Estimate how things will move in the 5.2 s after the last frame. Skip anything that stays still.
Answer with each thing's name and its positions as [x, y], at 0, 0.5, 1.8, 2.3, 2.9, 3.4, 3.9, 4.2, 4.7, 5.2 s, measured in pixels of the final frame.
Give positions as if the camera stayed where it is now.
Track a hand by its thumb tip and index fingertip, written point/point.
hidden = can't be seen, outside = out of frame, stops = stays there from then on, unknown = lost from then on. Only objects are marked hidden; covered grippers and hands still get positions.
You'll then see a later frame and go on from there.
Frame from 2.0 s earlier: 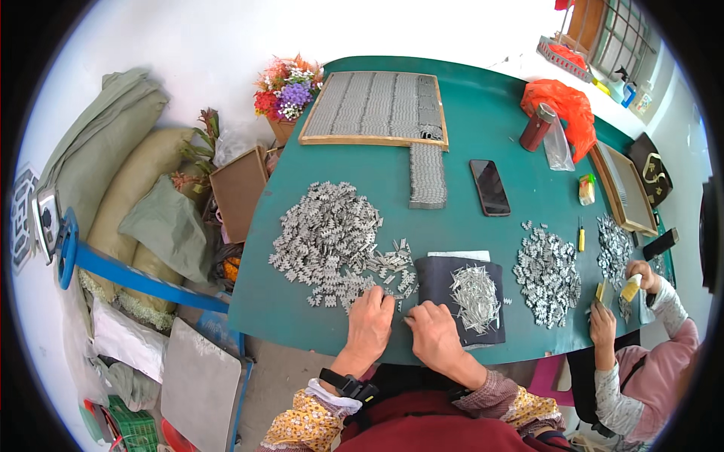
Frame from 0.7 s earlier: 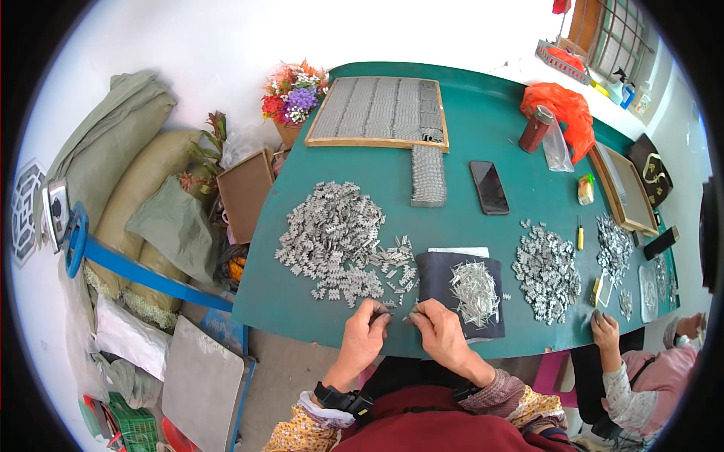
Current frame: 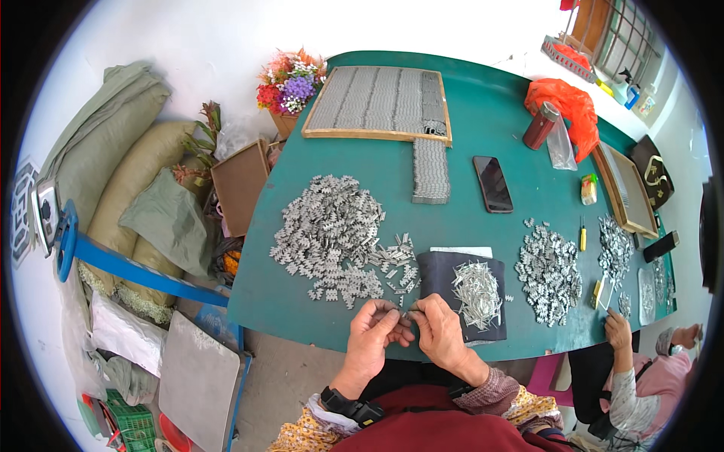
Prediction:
metal link watch band segment: [398, 318] [398, 316] [395, 318] [399, 318] [405, 316] [408, 318] [408, 315] [406, 322] [423, 320] [439, 321]
left hand: [395, 313]/[397, 311] [396, 316]/[396, 310] [392, 316]/[395, 310] [402, 320]/[405, 316] [407, 314]/[410, 311] [414, 319]/[416, 315] [414, 318]/[418, 314] [414, 322]/[416, 320] [432, 323]/[434, 321] [447, 323]/[448, 320]
right hand: [415, 314]/[417, 307] [411, 322]/[412, 310] [417, 337]/[407, 325] [416, 318]/[420, 313] [424, 318]/[427, 312] [427, 321]/[432, 314] [459, 299]/[461, 294] [463, 312]/[464, 309] [465, 307]/[468, 307] [461, 312]/[461, 310]

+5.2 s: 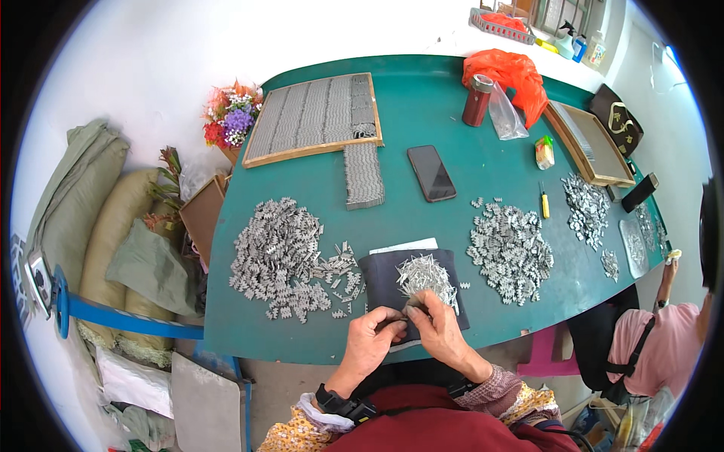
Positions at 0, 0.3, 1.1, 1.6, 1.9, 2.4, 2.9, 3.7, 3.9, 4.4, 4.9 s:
metal link watch band segment: [394, 321] [394, 320] [342, 337] [311, 339] [330, 325] [306, 330] [301, 337] [322, 328] [323, 327] [334, 330] [339, 327]
left hand: [401, 322]/[403, 319] [403, 322]/[404, 319] [352, 339]/[354, 336] [321, 340]/[323, 335] [337, 326]/[338, 324] [311, 331]/[314, 328] [306, 338]/[310, 333] [326, 331]/[332, 328] [329, 329]/[333, 327] [340, 333]/[338, 326] [344, 330]/[344, 326]
right hand: [412, 309]/[412, 307] [412, 311]/[413, 307] [381, 331]/[364, 316] [345, 316]/[346, 312] [347, 321]/[351, 317] [362, 310]/[361, 305] [341, 312]/[339, 306] [349, 318]/[351, 316] [352, 320]/[353, 317] [355, 328]/[355, 322] [356, 322]/[358, 317]

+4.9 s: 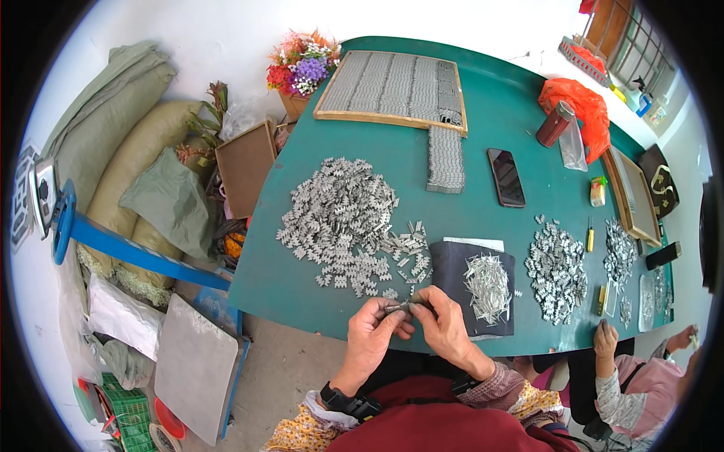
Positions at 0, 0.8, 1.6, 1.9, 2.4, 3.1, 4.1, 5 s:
metal link watch band segment: [395, 308] [402, 311] [416, 308] [421, 310] [417, 311] [435, 314] [432, 330] [445, 330]
left hand: [400, 312]/[400, 309] [406, 316]/[409, 310] [425, 310]/[429, 307] [427, 313]/[431, 310] [424, 315]/[428, 311] [442, 317]/[447, 312] [438, 333]/[442, 335] [445, 332]/[449, 330]
right hand: [415, 307]/[418, 302] [419, 313]/[421, 307] [472, 292]/[474, 288] [468, 305]/[470, 298] [470, 298]/[462, 288] [455, 306]/[454, 300] [472, 316]/[462, 300] [460, 321]/[461, 315]

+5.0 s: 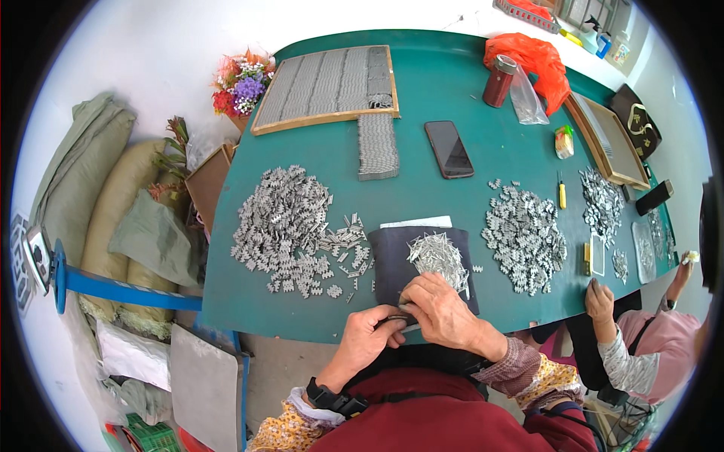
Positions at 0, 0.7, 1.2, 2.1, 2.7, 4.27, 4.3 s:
metal link watch band segment: [397, 319] [393, 317] [348, 314] [336, 319] [320, 333] [300, 317] [299, 317]
left hand: [400, 321]/[406, 318] [401, 318]/[406, 320] [359, 317]/[363, 311] [347, 334]/[346, 308] [325, 338]/[328, 324] [307, 318]/[309, 312] [308, 318]/[309, 312]
right hand: [411, 308]/[408, 302] [410, 319]/[403, 310] [386, 318]/[376, 301] [415, 304]/[411, 297] [347, 308]/[344, 303] [316, 308]/[317, 306] [317, 309]/[318, 306]

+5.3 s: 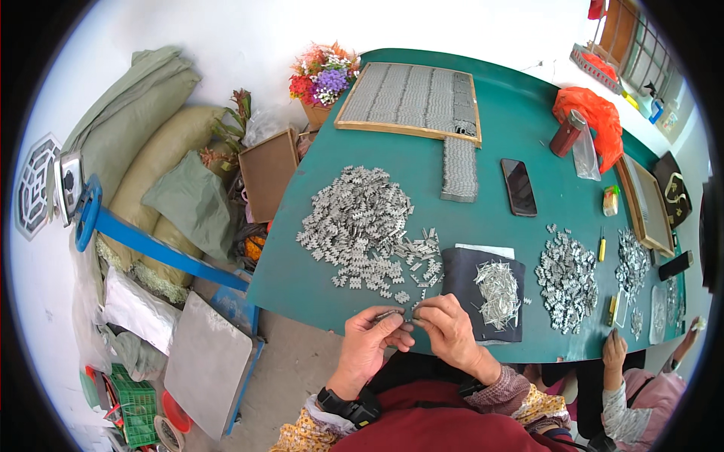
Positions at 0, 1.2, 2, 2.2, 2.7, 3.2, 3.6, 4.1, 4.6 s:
metal link watch band segment: [388, 313] [404, 317] [421, 321] [424, 319] [417, 317] [421, 318] [425, 319] [452, 322] [455, 326]
left hand: [396, 319]/[399, 311] [414, 323]/[414, 313] [428, 325]/[430, 322] [432, 323]/[435, 319] [428, 320]/[431, 317] [430, 322]/[434, 320] [435, 323]/[438, 321] [458, 325]/[461, 323] [458, 329]/[463, 328]
right hand: [421, 319]/[421, 314] [428, 320]/[430, 317] [439, 321]/[440, 317] [446, 316]/[448, 312] [487, 304]/[486, 298] [477, 306]/[481, 301] [477, 305]/[479, 301] [478, 324]/[473, 313] [479, 327]/[475, 316]

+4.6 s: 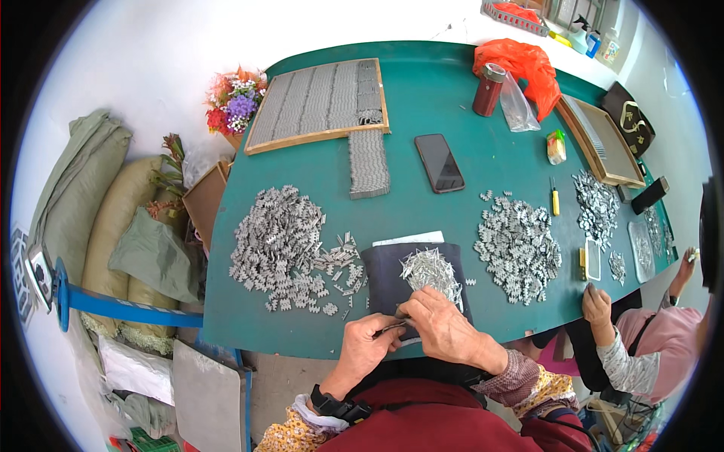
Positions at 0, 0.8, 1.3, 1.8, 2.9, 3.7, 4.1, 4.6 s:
metal link watch band segment: [391, 327] [386, 329] [380, 325] [366, 334] [320, 371] [319, 365] [316, 348] [310, 343]
left hand: [399, 328]/[403, 325] [393, 332]/[396, 330] [391, 327]/[397, 325] [380, 338]/[385, 335] [332, 369]/[336, 364] [287, 356]/[328, 351] [316, 347]/[331, 339] [315, 341]/[323, 336]
right hand: [417, 323]/[406, 314] [408, 334]/[394, 323] [409, 343]/[393, 327] [400, 340]/[387, 332] [419, 348]/[414, 347] [388, 358]/[383, 355] [386, 340]/[380, 337] [365, 291]/[361, 288]

